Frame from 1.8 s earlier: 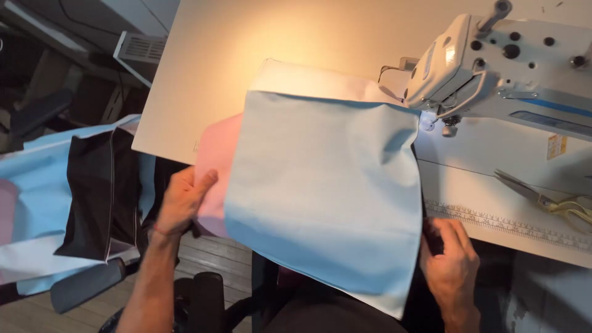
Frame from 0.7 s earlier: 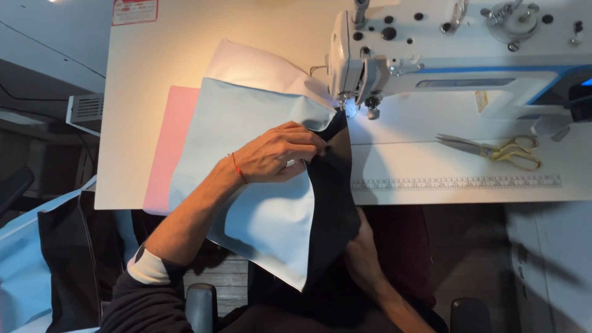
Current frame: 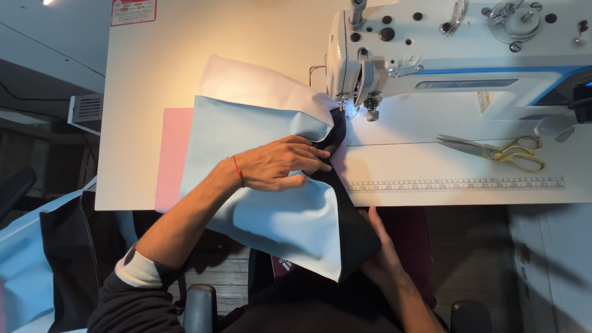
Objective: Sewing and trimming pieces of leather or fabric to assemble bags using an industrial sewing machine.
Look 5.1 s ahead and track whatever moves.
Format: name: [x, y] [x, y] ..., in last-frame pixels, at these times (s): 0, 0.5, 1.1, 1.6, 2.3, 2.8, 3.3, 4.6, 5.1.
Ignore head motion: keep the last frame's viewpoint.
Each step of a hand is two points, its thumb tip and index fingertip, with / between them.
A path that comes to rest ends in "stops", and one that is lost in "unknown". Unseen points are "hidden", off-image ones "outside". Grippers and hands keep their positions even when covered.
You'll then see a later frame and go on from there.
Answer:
blue, white, pink and black fabric bag: [259, 171] [260, 167] [252, 164] [266, 167] [261, 166] [259, 169] [259, 165] [260, 159] [259, 156]
left hand: [304, 182]/[327, 169] [354, 163]/[341, 158] [345, 176]/[335, 129] [357, 187]/[326, 145] [335, 176]/[332, 127] [334, 175]/[332, 132] [331, 171]/[328, 129] [332, 168]/[327, 126] [334, 162]/[332, 116]
right hand: [369, 210]/[348, 210] [327, 244]/[321, 238] [329, 228]/[329, 245] [348, 225]/[344, 231] [346, 221]/[346, 215] [345, 221]/[352, 219] [356, 219]/[365, 222] [366, 222]/[356, 219] [349, 216]/[343, 213]

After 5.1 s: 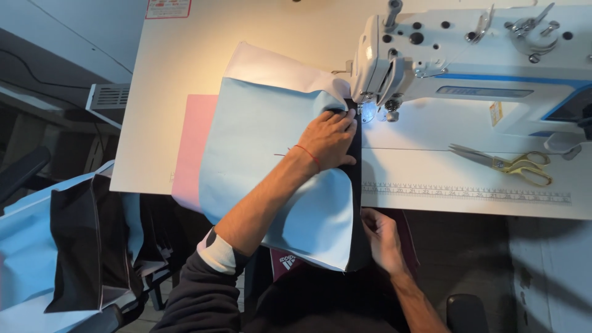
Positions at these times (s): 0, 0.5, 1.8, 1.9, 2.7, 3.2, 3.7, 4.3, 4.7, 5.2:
blue, white, pink and black fabric bag: [278, 153] [278, 149] [279, 134] [280, 133] [285, 122] [288, 125] [288, 118] [284, 114] stops
left hand: [350, 164]/[353, 119] [351, 160]/[352, 116] [353, 138]/[348, 107] [353, 137]/[349, 106] [372, 184]/[363, 166] [338, 199]/[352, 187] [343, 195]/[333, 193] [317, 194]/[317, 179] [331, 198]/[327, 195] [359, 210]/[337, 196]
right hand: [360, 220]/[354, 216] [358, 223]/[354, 218] [359, 220]/[350, 220] [359, 220]/[352, 218] [364, 220]/[355, 224] [356, 228]/[348, 214] [380, 196]/[379, 183] [394, 152]/[397, 149] [367, 163]/[369, 156] [459, 160]/[464, 156]

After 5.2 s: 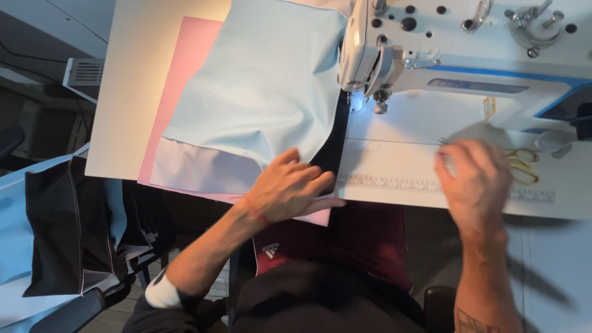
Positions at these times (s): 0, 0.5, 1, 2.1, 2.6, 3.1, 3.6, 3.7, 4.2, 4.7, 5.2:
blue, white, pink and black fabric bag: [257, 97] [256, 103] [256, 97] [256, 95] [257, 92] [267, 92] stops
gold-handled scissors: [509, 159] [509, 159] [487, 165] [468, 174] [424, 174] [409, 156] [408, 149] [408, 151] [402, 150] [390, 148] [386, 152]
left hand: [336, 204]/[315, 189] [350, 161]/[349, 141] [349, 140]/[346, 136] [346, 147]/[347, 145] [337, 139]/[329, 140] [332, 134]/[326, 135] [334, 136]/[327, 136] stops
right hand: [441, 155]/[446, 152] [508, 198]/[511, 185] [498, 202]/[508, 185] [479, 206]/[482, 177] [423, 206]/[427, 179] [410, 191]/[406, 161] [411, 188]/[407, 156] [412, 189]/[408, 158] [410, 190]/[406, 157] [398, 185]/[395, 152] [397, 187]/[395, 153]

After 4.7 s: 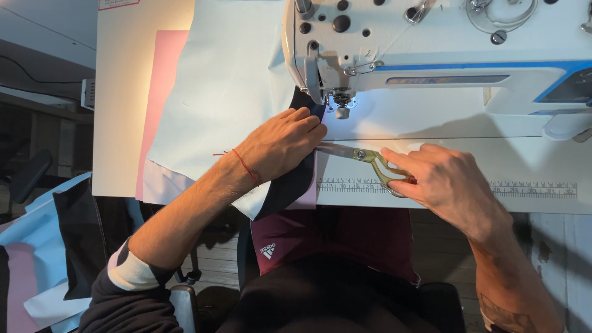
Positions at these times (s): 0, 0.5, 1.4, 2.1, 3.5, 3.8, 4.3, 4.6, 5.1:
blue, white, pink and black fabric bag: [233, 99] [230, 100] [228, 101] [224, 115] [220, 144] [225, 139] [228, 134] [228, 149] [233, 150]
gold-handled scissors: [366, 155] [364, 158] [363, 158] [481, 148] [494, 137] stops
left hand: [316, 138]/[308, 142] [318, 140]/[310, 140] [319, 140]/[312, 139] [382, 271]/[381, 258] [275, 239]/[282, 243] [265, 205]/[286, 203] [274, 207]/[290, 198] [294, 251]/[299, 245] [317, 253]/[311, 249]
right hand: [391, 187]/[384, 151] [388, 191]/[382, 153] [386, 191]/[382, 156] [482, 191]/[497, 159] [330, 223]/[323, 218] [330, 223]/[322, 215] [329, 223]/[321, 218] [327, 224]/[321, 212] [329, 217]/[325, 218]

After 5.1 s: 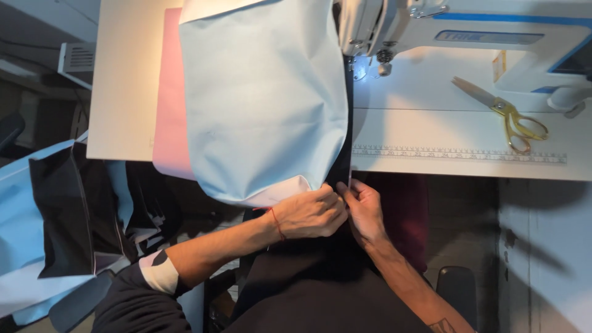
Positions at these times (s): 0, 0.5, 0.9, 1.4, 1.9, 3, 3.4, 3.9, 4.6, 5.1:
blue, white, pink and black fabric bag: [264, 102] [262, 96] [258, 94] [254, 95] [252, 91] [254, 71] [254, 63] [251, 57] [255, 72] [257, 70]
left hand: [334, 213]/[329, 209] [351, 161]/[322, 136] [321, 142]/[338, 119] [322, 145]/[334, 122] [319, 142]/[335, 118] [318, 125]/[333, 104] [318, 114]/[334, 94] [319, 123]/[328, 109] [322, 127]/[333, 106] [318, 132]/[328, 109]
right hand: [342, 185]/[336, 187] [339, 193]/[333, 194] [335, 189]/[334, 190] [338, 189]/[334, 197] [339, 186]/[332, 193] [339, 177]/[328, 189] [343, 174]/[331, 189] [346, 189]/[352, 179] [346, 189]/[343, 178] [339, 187]/[337, 179]

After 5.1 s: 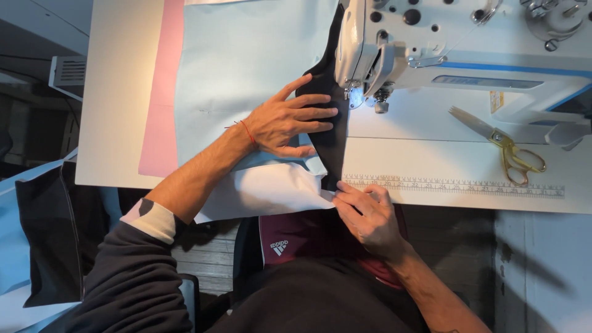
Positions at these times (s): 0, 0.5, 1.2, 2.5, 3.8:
blue, white, pink and black fabric bag: [254, 93] [251, 91] [253, 81] [259, 62] [253, 57]
left hand: [316, 153]/[326, 129] [331, 148]/[338, 114] [327, 140]/[336, 105] [332, 110]/[339, 85] [329, 150]/[324, 143]
right hand: [337, 209]/[335, 201] [336, 205]/[335, 196] [337, 195]/[337, 188] [326, 190]/[344, 162] [315, 197]/[322, 176]

